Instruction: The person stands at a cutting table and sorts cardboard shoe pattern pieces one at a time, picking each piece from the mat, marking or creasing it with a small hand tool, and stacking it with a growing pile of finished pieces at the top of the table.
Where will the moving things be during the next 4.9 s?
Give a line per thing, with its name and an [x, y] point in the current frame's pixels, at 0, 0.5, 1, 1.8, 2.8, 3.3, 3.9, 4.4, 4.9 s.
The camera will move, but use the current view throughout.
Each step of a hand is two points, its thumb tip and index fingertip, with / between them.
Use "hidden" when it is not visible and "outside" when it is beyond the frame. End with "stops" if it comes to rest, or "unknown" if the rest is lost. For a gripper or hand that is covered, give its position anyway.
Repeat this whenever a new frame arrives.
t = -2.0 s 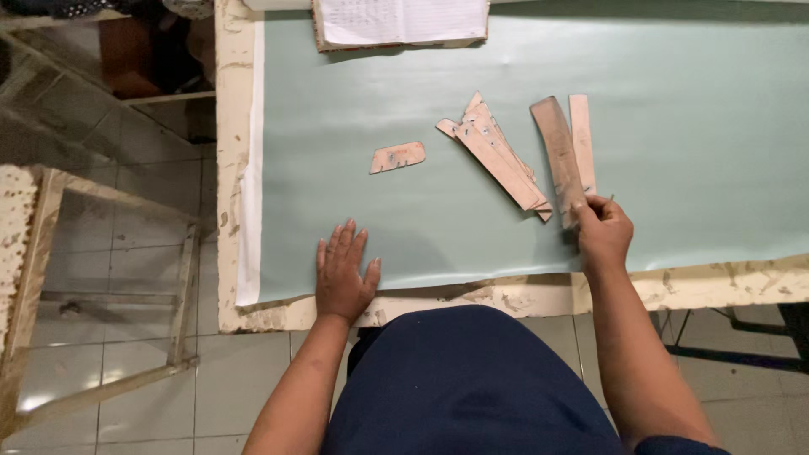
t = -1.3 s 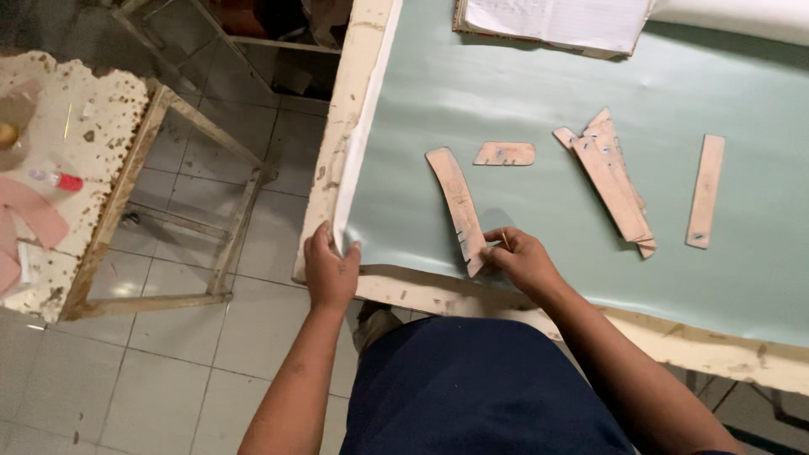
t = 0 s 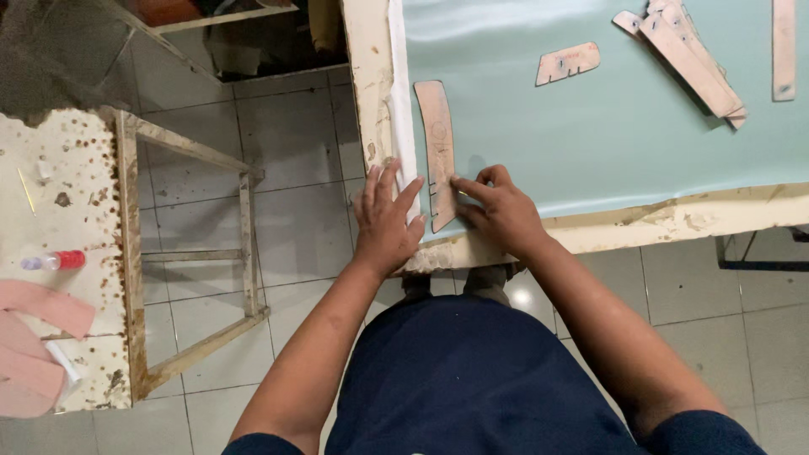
long curved notched cardboard pattern: [439, 154] [422, 159] [435, 150] [438, 149] [440, 140] [442, 102] [450, 80] [455, 42] [435, 56]
thin gold marking pen: hidden hidden hidden hidden hidden [435, 114] [428, 108] outside outside
left hand: [423, 221]/[422, 180] [410, 228]/[410, 190] [422, 222]/[422, 183] [426, 220]/[427, 181] [429, 208]/[442, 177] [464, 198]/[456, 167] [470, 176]/[464, 151] [473, 93]/[462, 46] [428, 105]/[436, 47]
right hand: [461, 211]/[454, 180] [444, 219]/[443, 179] [455, 211]/[453, 171] [459, 211]/[456, 170] [459, 209]/[458, 169] [432, 125]/[434, 125] [426, 109]/[433, 110] outside outside

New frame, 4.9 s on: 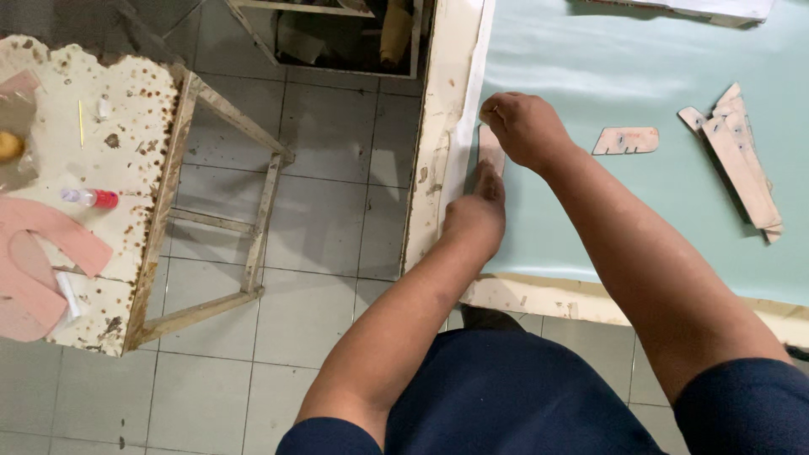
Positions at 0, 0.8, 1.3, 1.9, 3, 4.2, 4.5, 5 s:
long curved notched cardboard pattern: [489, 177] [503, 194] [500, 221] [493, 235] [487, 235] [477, 230] [481, 228] [510, 233]
thin gold marking pen: [497, 114] [533, 133] [512, 274] [499, 312] [468, 295] [464, 261] [499, 270] [552, 285]
left hand: [472, 220]/[492, 168] [478, 230]/[505, 180] [478, 255]/[505, 198] [472, 282]/[498, 211] [465, 251]/[487, 216] [471, 225]/[479, 215] [477, 221]/[486, 205] [509, 276]/[490, 252]
right hand: [485, 114]/[487, 115] [537, 135]/[535, 132] [516, 283]/[512, 275] [499, 319]/[496, 308] [475, 298]/[473, 290] [466, 265]/[466, 258] [482, 240]/[482, 237] [550, 279]/[528, 267]

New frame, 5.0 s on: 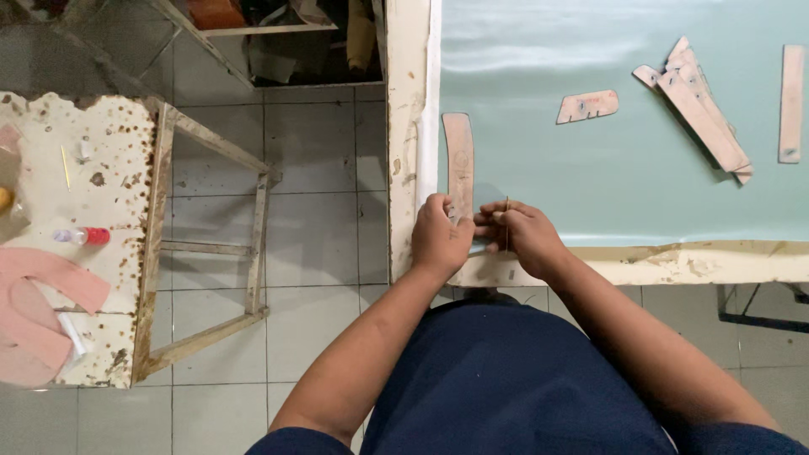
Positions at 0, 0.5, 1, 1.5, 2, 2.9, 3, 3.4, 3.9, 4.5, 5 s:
long curved notched cardboard pattern: [460, 179] [549, 208] [515, 185] [512, 184] [511, 185] [505, 188] [503, 188] [496, 194] [492, 196] [492, 196] [490, 186]
thin gold marking pen: [507, 221] [567, 232] [540, 207] [531, 208] hidden hidden hidden hidden hidden hidden [500, 177]
left hand: [466, 219]/[447, 201] [495, 200]/[498, 192] [492, 219]/[498, 179] [499, 225]/[501, 179] [486, 210]/[501, 181] [474, 209]/[485, 181] [464, 204]/[479, 182] [479, 227]/[481, 193] [479, 235]/[482, 197] [477, 235]/[486, 207] [500, 242]/[497, 217]
right hand: [503, 215]/[483, 209] [564, 195]/[540, 214] [522, 214]/[534, 202] [525, 227]/[525, 199] [524, 232]/[524, 200] [518, 235]/[519, 203] [517, 236]/[518, 204] [508, 241]/[510, 209] [505, 245]/[507, 211] [505, 244]/[506, 211] [504, 185]/[504, 180]

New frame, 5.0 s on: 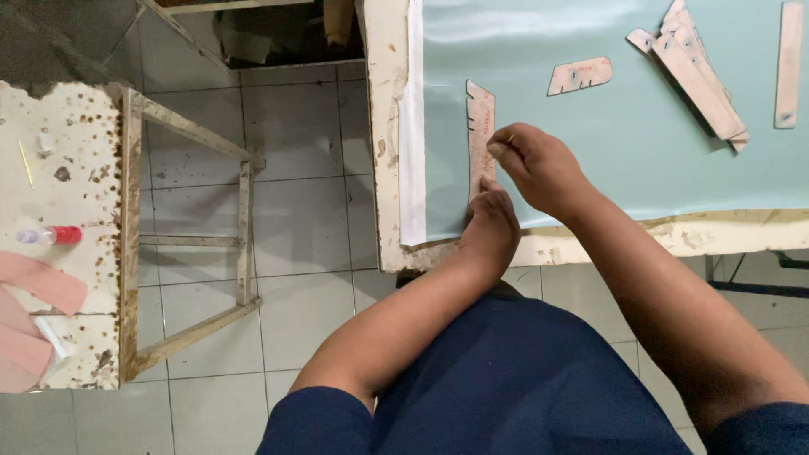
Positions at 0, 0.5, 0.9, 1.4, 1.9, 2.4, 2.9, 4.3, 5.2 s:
long curved notched cardboard pattern: [482, 154] [484, 152] [486, 150] [489, 149] [481, 139] [478, 125] [475, 132] [479, 118] [484, 139]
thin gold marking pen: [493, 142] hidden hidden hidden hidden hidden [478, 103] [476, 41] [499, 162]
left hand: [492, 215]/[489, 188] [472, 204]/[477, 149] [475, 205]/[480, 150] [480, 199]/[489, 179] [497, 211]/[491, 188] [500, 208]/[496, 188] [497, 162]/[473, 135] [474, 173]/[479, 129] [472, 169]/[479, 141]
right hand: [497, 150]/[497, 145] [502, 197]/[504, 154] [502, 197]/[501, 154] [507, 194]/[504, 158] [477, 158]/[480, 158] [474, 149]/[472, 145] [479, 104]/[480, 106] [474, 42]/[474, 43] [511, 116]/[511, 113]

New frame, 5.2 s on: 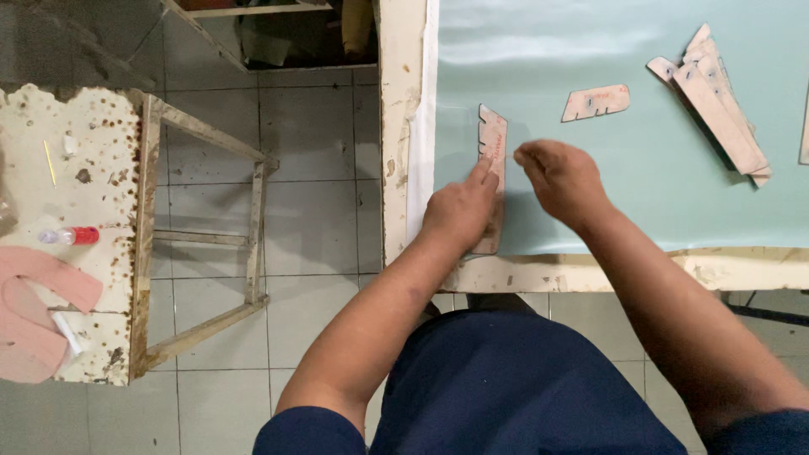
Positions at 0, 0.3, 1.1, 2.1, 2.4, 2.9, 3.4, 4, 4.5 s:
long curved notched cardboard pattern: [493, 177] [493, 183] [492, 188] [494, 185] [594, 233] [532, 186] [535, 186] stops
thin gold marking pen: [506, 203] [513, 247] [491, 268] [545, 253] [589, 254] [567, 228] [559, 232] hidden hidden
left hand: [479, 206]/[488, 178] [482, 228]/[489, 186] [484, 226]/[493, 186] [499, 224]/[473, 200] [527, 223]/[538, 214] [510, 251]/[517, 192] [517, 254]/[522, 192] stops
right hand: [520, 159]/[521, 155] [518, 255]/[515, 247] [492, 277]/[492, 269] [538, 231]/[516, 225] [585, 221]/[552, 234] [546, 231]/[552, 223] [544, 249]/[549, 225] stops

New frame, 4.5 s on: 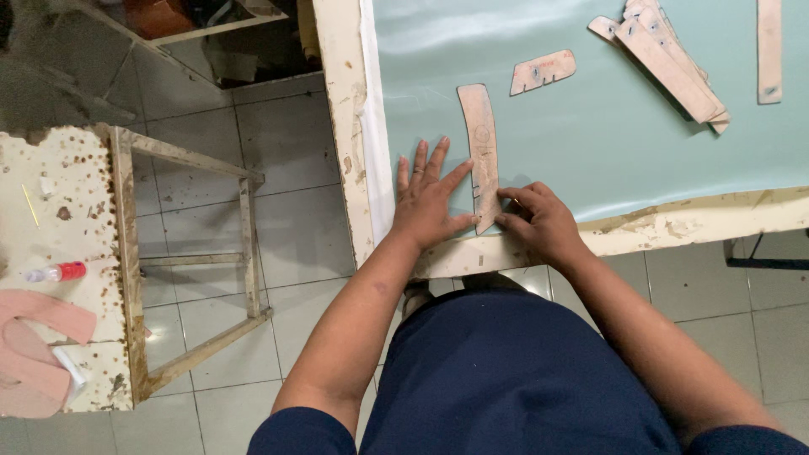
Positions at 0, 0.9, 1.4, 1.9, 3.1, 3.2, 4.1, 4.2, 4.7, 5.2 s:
long curved notched cardboard pattern: [483, 157] [480, 155] [481, 154] [483, 153] [472, 134] [473, 132] [475, 137] [475, 139] [479, 150] [482, 154]
thin gold marking pen: hidden hidden hidden hidden [452, 81] [451, 65] [486, 65] [490, 74] [510, 209] [492, 229]
left hand: [474, 223]/[471, 163] [472, 221]/[470, 162] [471, 220]/[469, 162] [474, 210]/[483, 184] [486, 181]/[485, 170] [482, 177]/[482, 160] [471, 182]/[476, 139] [470, 189]/[476, 135] [475, 209]/[478, 156] [477, 202]/[483, 157]
right hand: [499, 218]/[501, 193] [497, 217]/[499, 191] [496, 216]/[499, 191] [501, 204]/[501, 190] [450, 77]/[454, 78] [448, 65]/[452, 67] [485, 62]/[488, 61] [490, 77]/[492, 75] [514, 215]/[512, 208] [495, 237]/[494, 231]

